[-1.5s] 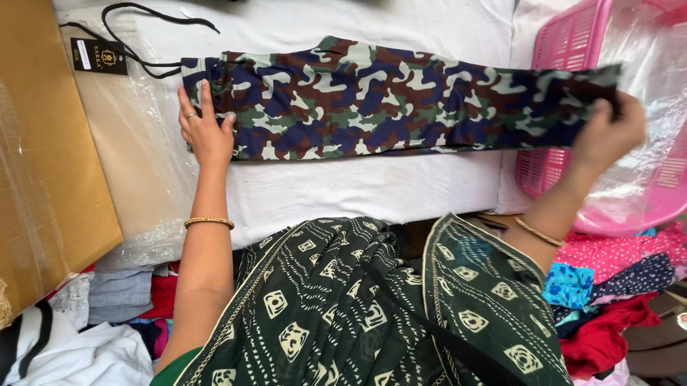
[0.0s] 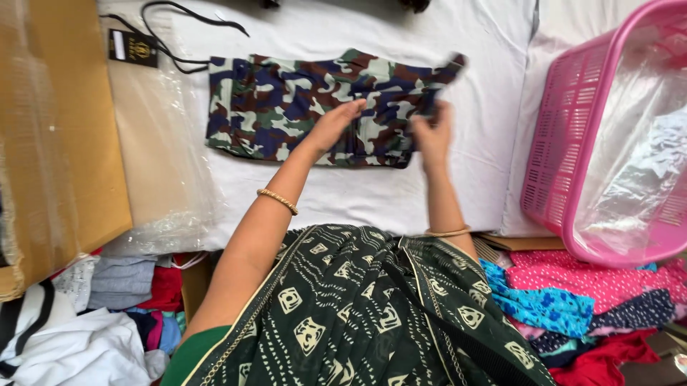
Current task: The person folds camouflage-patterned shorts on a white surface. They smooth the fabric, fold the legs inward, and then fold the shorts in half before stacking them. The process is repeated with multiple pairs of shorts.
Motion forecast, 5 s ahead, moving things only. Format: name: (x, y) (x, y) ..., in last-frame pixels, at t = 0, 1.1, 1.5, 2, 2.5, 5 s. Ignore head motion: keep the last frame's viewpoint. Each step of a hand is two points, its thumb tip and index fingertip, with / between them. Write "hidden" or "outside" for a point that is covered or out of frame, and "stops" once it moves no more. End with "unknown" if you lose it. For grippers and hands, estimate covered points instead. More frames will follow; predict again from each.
green, maroon and navy camouflage pants: (322, 107) (284, 107) (285, 108) (299, 95) outside outside
left hand: (359, 111)/(362, 104) (244, 99)/(237, 65) (247, 105)/(232, 75) (259, 97)/(242, 77) outside unknown
right hand: (414, 117)/(429, 103) (321, 114)/(325, 88) (320, 117)/(325, 87) (344, 106)/(352, 87) outside outside

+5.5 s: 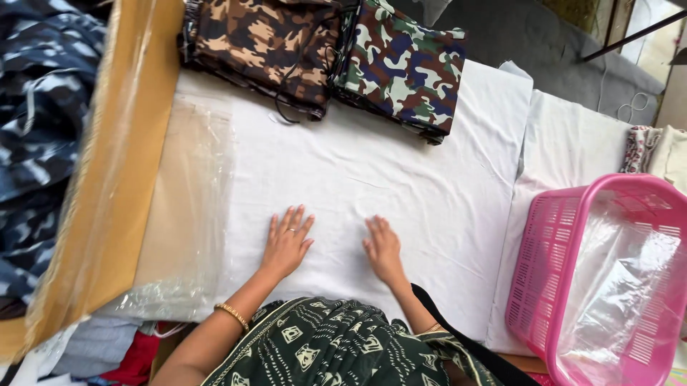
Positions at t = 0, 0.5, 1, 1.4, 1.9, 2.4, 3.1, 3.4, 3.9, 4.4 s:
blue camouflage pants: hidden (79, 115) (129, 124) (257, 184) (491, 299) (359, 236) (357, 230) (393, 248) (376, 198) (394, 211)
left hand: (314, 235)/(314, 210) (27, 114)/outside (216, 166)/(215, 166) (363, 265)/(394, 246) (373, 297)/(395, 275) (239, 201)/(262, 194) (302, 214)/(288, 213) (255, 179)/(257, 177) (284, 214)/(261, 196) (292, 225)/(293, 197)
right hand: (363, 238)/(368, 217) (343, 265)/(337, 233) (321, 266)/(336, 219) (430, 247)/(420, 223) (632, 325)/(641, 290) (324, 308)/(317, 279) (471, 267)/(481, 258) (578, 295)/(584, 289) (402, 260)/(403, 249) (347, 255)/(347, 237)

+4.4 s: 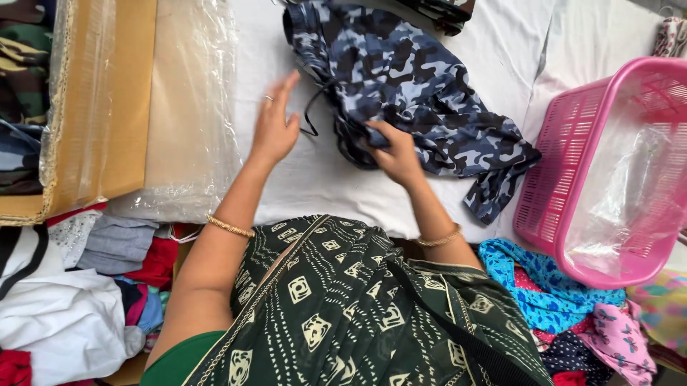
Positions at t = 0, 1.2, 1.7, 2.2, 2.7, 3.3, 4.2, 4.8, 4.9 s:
blue camouflage pants: (419, 96) (425, 131) (410, 104) (386, 81) (434, 84) (431, 116) (390, 104) (376, 105) (376, 106)
left hand: (304, 115)/(304, 84) (341, 120)/(336, 109) (336, 61)/(332, 32) (288, 22)/outside (283, 33)/(282, 6) (360, 99)/(357, 76) (278, 79)/(263, 31) (314, 112)/(313, 83) (273, 89)/(250, 59)
right hand: (365, 148)/(365, 128) (355, 153)/(350, 134) (520, 138)/(523, 126) (414, 133)/(431, 104) (588, 143)/(595, 129) (422, 108)/(427, 85) (306, 163)/(304, 146) (402, 135)/(418, 115) (422, 142)/(433, 123)

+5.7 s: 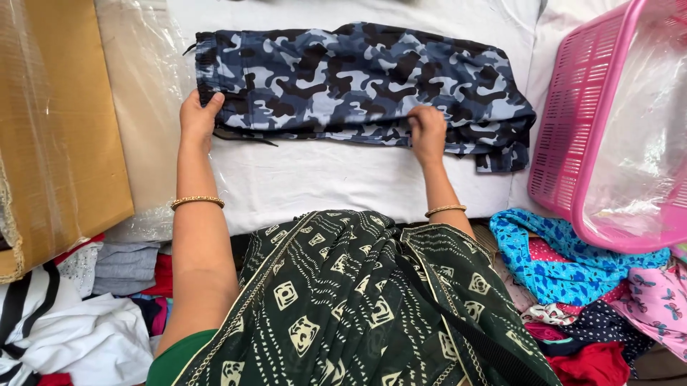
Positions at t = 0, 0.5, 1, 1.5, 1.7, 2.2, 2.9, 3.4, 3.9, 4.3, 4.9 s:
blue camouflage pants: (363, 86) (364, 85) (359, 72) (359, 91) (363, 88) (367, 83) (384, 99) (391, 101) (366, 93) (409, 100) (389, 100)
left hand: (222, 95)/(217, 90) (221, 81)/(222, 76) (205, 75)/(201, 64) (247, 82)/(234, 73) (335, 109)/(335, 74) (338, 124)/(335, 75) (341, 129)/(334, 77) (390, 116)/(380, 95) (336, 111)/(334, 117) (318, 97)/(322, 95) (445, 122)/(440, 119)
right hand: (410, 121)/(410, 116) (420, 130)/(417, 123) (427, 135)/(424, 129) (423, 143)/(426, 132) (498, 137)/(537, 125) (564, 92)/(565, 80) (523, 138)/(553, 130) (456, 126)/(462, 114) (522, 94)/(519, 101) (681, 126)/outside (605, 107)/(614, 99)

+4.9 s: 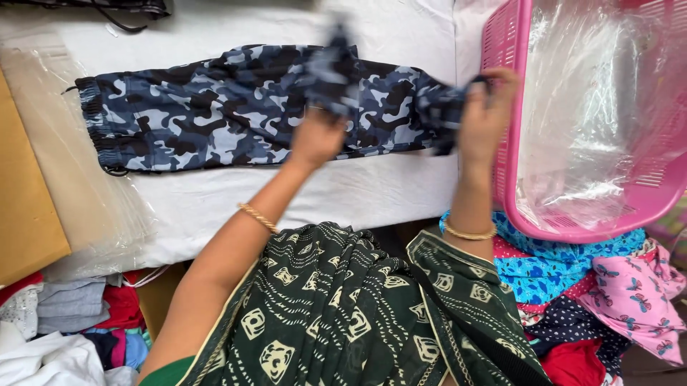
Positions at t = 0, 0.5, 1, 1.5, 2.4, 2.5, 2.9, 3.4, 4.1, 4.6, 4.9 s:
blue camouflage pants: (279, 105) (261, 103) (290, 103) (234, 107) (230, 114) (233, 118) (236, 114) (247, 107) (303, 127) (236, 109) (231, 112)
left hand: (340, 120)/(338, 117) (386, 171)/(401, 157) (278, 151)/(271, 117) (204, 109)/(231, 102) (208, 112)/(206, 99) (214, 111)/(205, 95) (213, 111)/(207, 93) (223, 105)/(221, 91) (282, 116)/(261, 82) (217, 119)/(207, 90) (228, 128)/(214, 91)
right hand: (478, 87)/(484, 77) (406, 118)/(411, 105) (539, 86)/(550, 78) (337, 126)/(332, 109) (369, 77)/(369, 66) (377, 61)/(377, 49) (390, 148)/(405, 138) (359, 264)/(359, 264) (399, 208)/(400, 202) (347, 108)/(363, 84) (367, 111)/(383, 99)

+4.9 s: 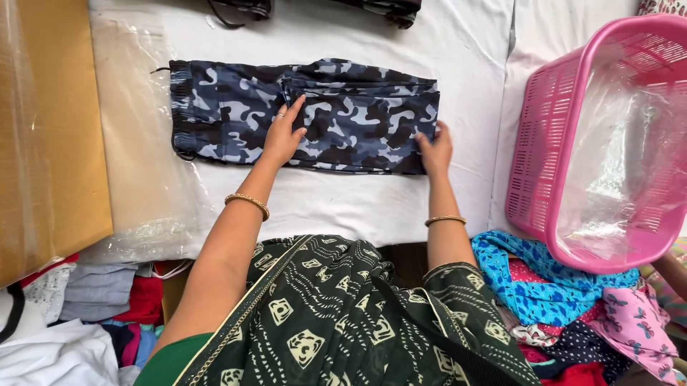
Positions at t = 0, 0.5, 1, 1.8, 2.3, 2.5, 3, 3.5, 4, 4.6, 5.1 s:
blue camouflage pants: (309, 116) (306, 117) (305, 119) (302, 115) (304, 123) (303, 122) (305, 125) (323, 123) (392, 122) (427, 126) (428, 122)
left hand: (305, 131)/(303, 95) (329, 133)/(331, 106) (305, 124)/(287, 95) (301, 121)/(288, 118) (296, 122)/(287, 95) (296, 125)/(294, 103) (300, 127)/(298, 104) (383, 137)/(389, 105) (394, 177)/(402, 155) (463, 171)/(463, 168) (475, 178)/(489, 162)
right hand: (427, 132)/(443, 123) (358, 134)/(366, 106) (426, 113)/(436, 90) (406, 101)/(410, 85) (435, 118)/(438, 108) (433, 105)/(434, 92) (436, 109)/(450, 103) (465, 146)/(465, 127) (636, 137)/(638, 138) (681, 126)/(672, 134) (677, 125)/(671, 133)

